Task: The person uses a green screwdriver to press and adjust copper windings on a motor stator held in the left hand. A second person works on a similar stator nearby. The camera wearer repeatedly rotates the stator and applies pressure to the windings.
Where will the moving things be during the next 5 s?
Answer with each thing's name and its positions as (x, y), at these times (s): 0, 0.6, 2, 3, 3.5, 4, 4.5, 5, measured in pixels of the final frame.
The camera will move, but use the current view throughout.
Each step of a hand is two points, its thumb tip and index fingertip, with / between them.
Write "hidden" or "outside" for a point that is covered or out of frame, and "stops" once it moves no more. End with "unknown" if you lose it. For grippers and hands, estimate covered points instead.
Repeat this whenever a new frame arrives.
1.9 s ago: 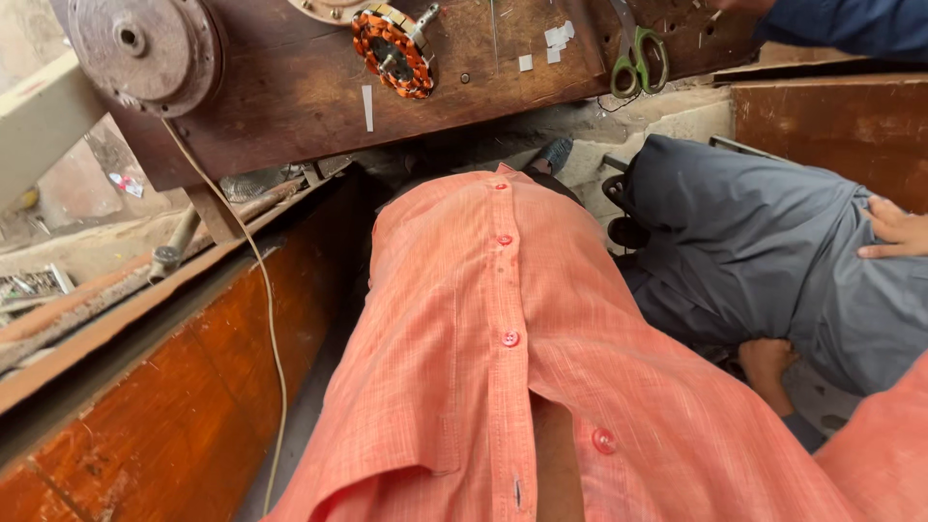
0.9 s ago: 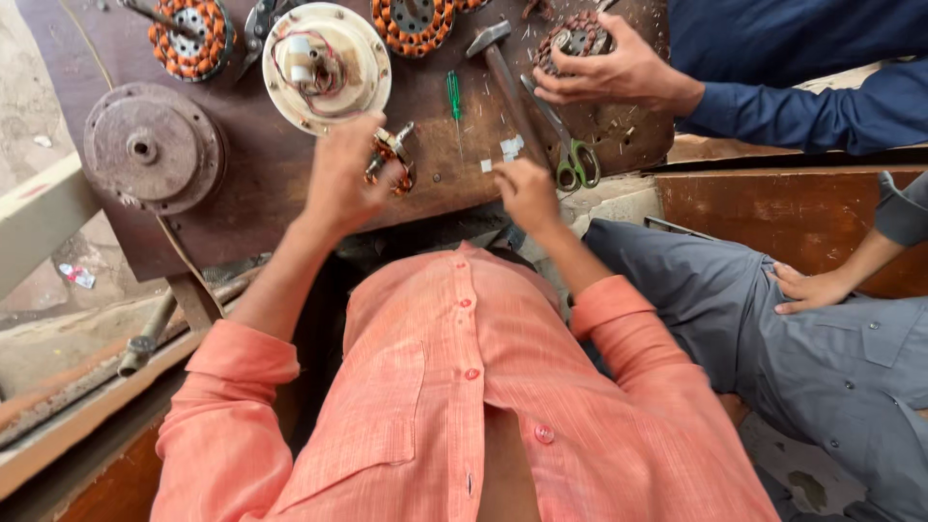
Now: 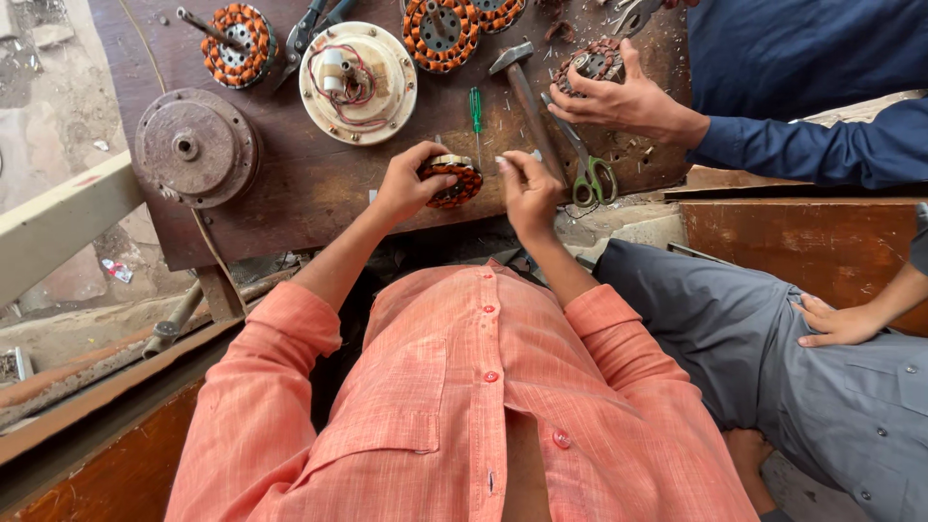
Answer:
green-handled screwdriver: (476, 119) (477, 116) (520, 124) (515, 115) (507, 106) (528, 138) (534, 120) (496, 114)
right hand: (504, 150)/(506, 143) (470, 144)/(477, 148) (464, 147)/(472, 140) (473, 132)/(470, 128) (461, 145)/(462, 140) (469, 148)/(473, 144) (472, 148)/(477, 142) (483, 153)/(481, 141)

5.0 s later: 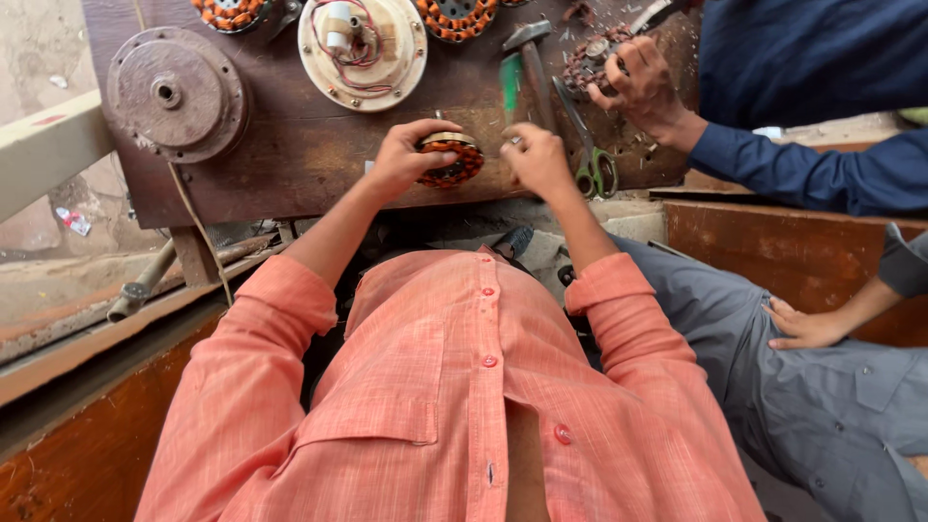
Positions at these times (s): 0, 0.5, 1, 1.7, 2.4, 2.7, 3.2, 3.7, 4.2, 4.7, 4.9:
copper-wound stator with steel shaft: (448, 158) (455, 160) (452, 158) (457, 157) (474, 169) (478, 172) (486, 166) (463, 159) (471, 157) stops
green-handled screwdriver: (510, 96) (494, 92) (494, 92) (494, 92) (494, 92) (494, 92) (494, 92) (494, 92) (494, 92) (558, 84) (538, 76)
small white insulation paper piece: hidden (519, 139) (473, 149) (473, 141) hidden hidden hidden hidden hidden hidden hidden
left hand: (465, 157)/(470, 125) (465, 158)/(471, 129) (471, 155)/(473, 128) (475, 139)/(473, 122) (482, 142)/(489, 132) (483, 140)/(492, 130) (490, 142)/(495, 131) (475, 139)/(475, 122) (477, 139)/(458, 109) (483, 153)/(477, 125) (485, 149)/(477, 123)
right hand: (496, 137)/(495, 124) (517, 152)/(519, 138) (479, 152)/(478, 145) (479, 148)/(475, 138) (481, 144)/(491, 120) (485, 144)/(491, 120) (480, 121)/(479, 113) (472, 136)/(473, 118) (497, 120)/(501, 112) (499, 97)/(505, 90) (480, 107)/(491, 95)

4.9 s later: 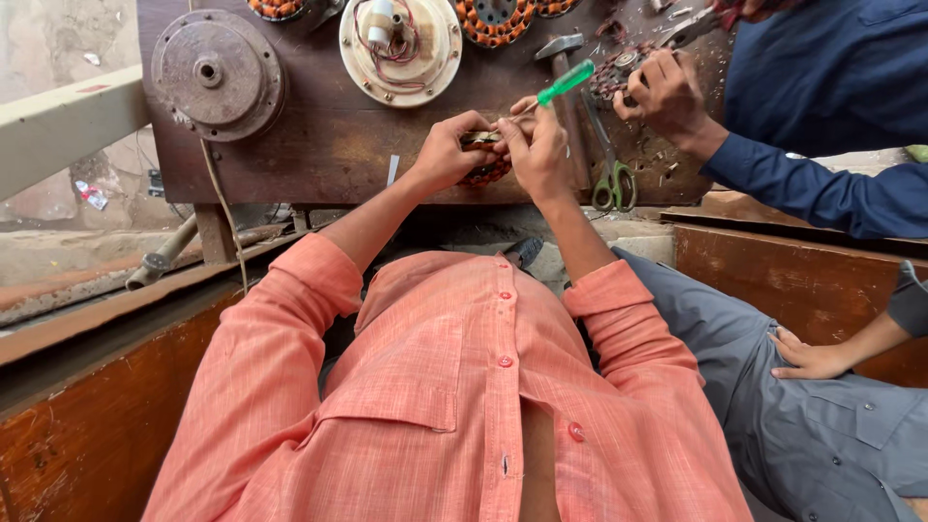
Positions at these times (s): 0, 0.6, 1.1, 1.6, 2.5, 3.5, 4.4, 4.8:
green-handled screwdriver: (555, 90) (552, 105) (584, 123) (562, 138) (523, 102) stops
small white insulation paper piece: hidden hidden hidden hidden (543, 148) hidden (505, 144) (502, 144)
right hand: (502, 113)/(513, 103) (500, 127)/(506, 128) (527, 123)/(536, 122) (506, 133)/(514, 132) (542, 142)/(547, 131) (513, 198)/(513, 187) (506, 147)/(507, 134) (512, 149)/(510, 138)

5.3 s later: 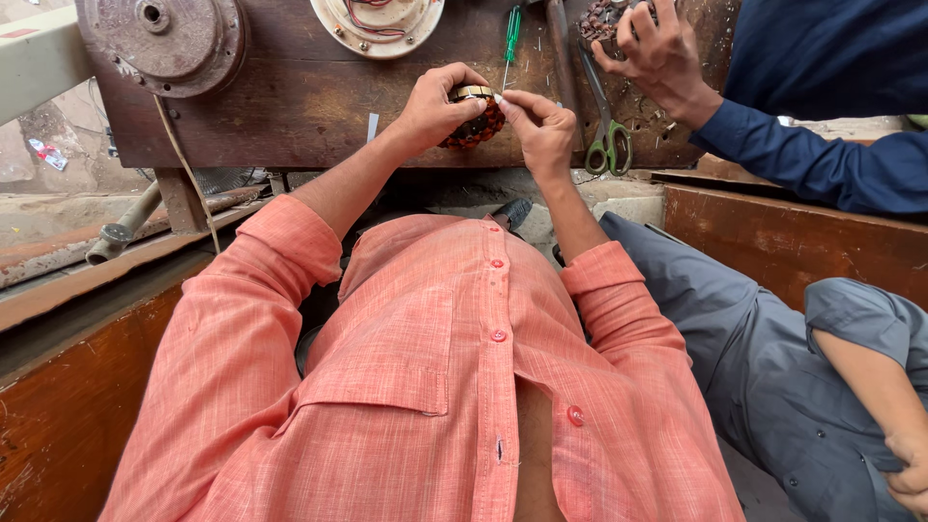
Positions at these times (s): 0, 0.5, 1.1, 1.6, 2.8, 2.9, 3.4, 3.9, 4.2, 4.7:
copper-wound stator with steel shaft: (474, 115) (472, 116) (473, 116) (473, 133) (469, 152) (471, 150) (472, 142) (462, 144) stops
green-handled screwdriver: (512, 45) (512, 45) (512, 45) (512, 45) (512, 45) (512, 45) (509, 44) (570, 114) (553, 127) (534, 85)
left hand: (491, 101)/(491, 84) (493, 100)/(491, 83) (494, 96)/(491, 79) (482, 146)/(486, 120) (471, 169)/(464, 143) (472, 168)/(467, 140) (476, 160)/(464, 139) (467, 159)/(458, 138) stops
right hand: (500, 98)/(501, 84) (498, 107)/(496, 96) (493, 105)/(492, 93) (484, 136)/(498, 106) (478, 166)/(483, 138) (481, 161)/(485, 132) (499, 94)/(511, 92) (506, 129)/(514, 122) (498, 136)/(504, 133) (482, 121)/(488, 120)

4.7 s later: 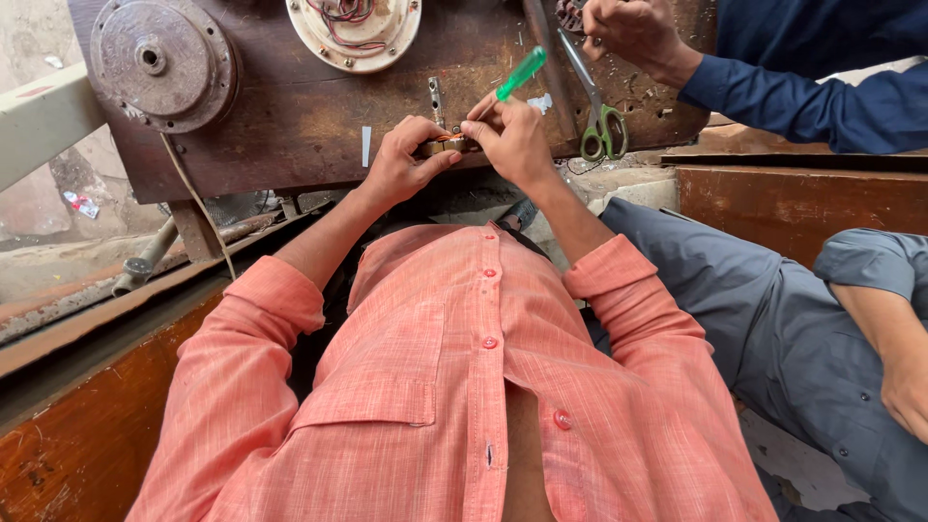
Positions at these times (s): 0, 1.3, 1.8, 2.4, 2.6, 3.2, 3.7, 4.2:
copper-wound stator with steel shaft: (448, 144) (461, 144) (461, 147) (465, 140) (466, 134) (456, 156) (445, 153) (386, 105)
green-handled screwdriver: (513, 83) (525, 81) (522, 134) (494, 54) (517, 24) (518, 38) (518, 38) (556, 58)
left hand: (459, 159)/(445, 141) (476, 164)/(461, 144) (481, 158)/(463, 142) (478, 154)/(464, 135) (478, 164)/(463, 142) (404, 148)/(456, 131) (419, 147)/(442, 139) (356, 92)/(396, 92)
right hand: (468, 125)/(474, 122) (472, 123)/(478, 117) (478, 136)/(482, 136) (488, 88)/(492, 78) (474, 59)/(495, 46) (482, 95)/(471, 108) (506, 79)/(497, 82) (504, 65)/(506, 56)

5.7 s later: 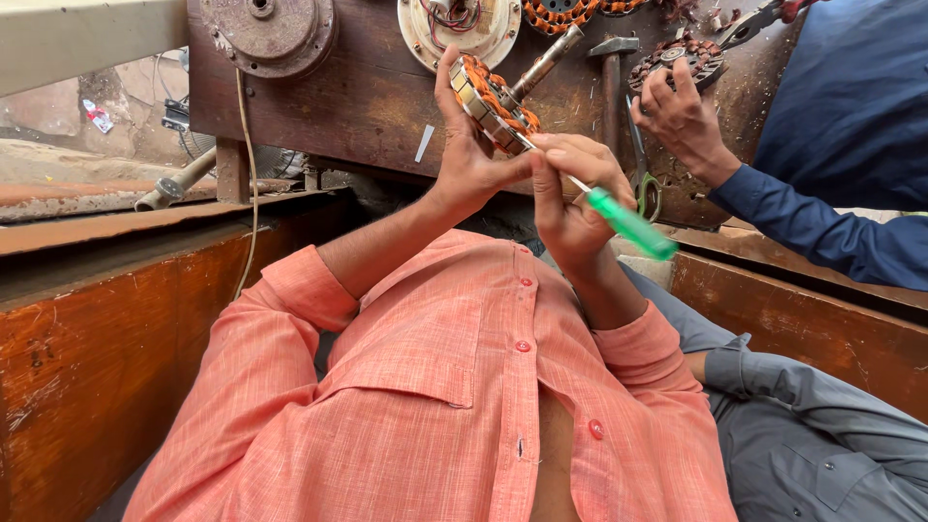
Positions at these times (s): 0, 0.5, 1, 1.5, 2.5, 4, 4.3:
copper-wound stator with steel shaft: (493, 104) (490, 101) (485, 103) (488, 104) (497, 104) (519, 127) (516, 125)
green-handled screwdriver: (606, 206) (605, 212) (636, 226) (618, 212) (701, 207) (677, 217) (661, 191)
left hand: (538, 158)/(448, 52) (549, 156)/(440, 48) (559, 155)/(440, 56) (557, 150)/(433, 54) (570, 151)/(455, 65) (492, 102)/(502, 75) (505, 111)/(495, 68)
right hand: (536, 154)/(557, 153) (534, 155)/(558, 158) (546, 162)/(573, 161) (544, 152)/(566, 152) (587, 131)/(604, 117) (588, 176)/(617, 173) (571, 161)/(594, 158)

